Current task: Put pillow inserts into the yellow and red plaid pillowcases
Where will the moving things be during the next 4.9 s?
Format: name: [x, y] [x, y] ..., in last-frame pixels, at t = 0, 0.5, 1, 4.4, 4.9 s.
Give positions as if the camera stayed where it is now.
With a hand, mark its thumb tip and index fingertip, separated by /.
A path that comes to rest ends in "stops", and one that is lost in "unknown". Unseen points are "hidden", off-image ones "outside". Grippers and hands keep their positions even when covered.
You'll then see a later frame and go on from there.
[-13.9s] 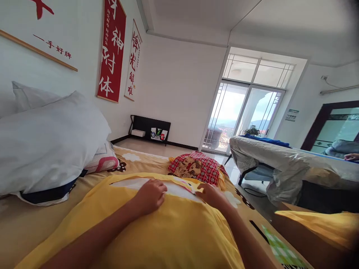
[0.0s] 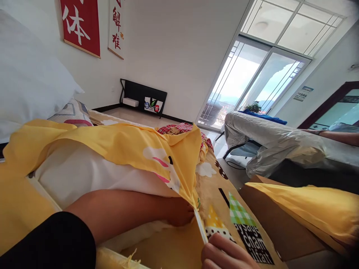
yellow pillowcase: hidden [99, 198] [87, 191] [8, 157] outside
white pillow insert: hidden [90, 151] [126, 145] [53, 180] [55, 184]

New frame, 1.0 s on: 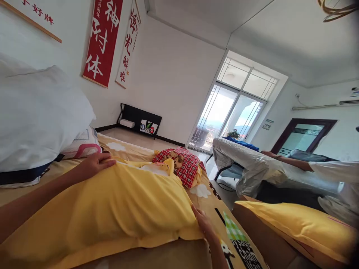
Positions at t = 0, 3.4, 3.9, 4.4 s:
yellow pillowcase: [118, 209] [78, 179] [50, 194] [89, 241]
white pillow insert: [147, 170] [103, 198] [99, 202] [107, 216]
left hand: [116, 161]/[104, 165] [125, 155]/[117, 161] [106, 154]/[95, 163] [121, 185]/[117, 191]
right hand: [192, 204]/[189, 215] [139, 232]/[143, 208] [161, 180]/[157, 186] [189, 246]/[186, 252]

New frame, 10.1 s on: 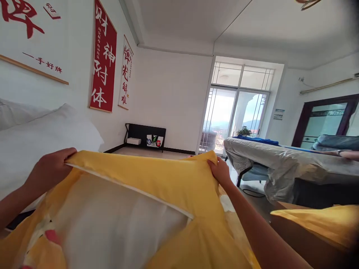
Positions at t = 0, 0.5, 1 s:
yellow pillowcase: [151, 194] [140, 235] [142, 239]
white pillow insert: [115, 224] [146, 213] [143, 214]
left hand: [74, 170]/[76, 170] [114, 211]/[115, 213] [110, 191]/[111, 194]
right hand: [207, 166]/[208, 165] [194, 231]/[190, 217] [223, 263]/[221, 255]

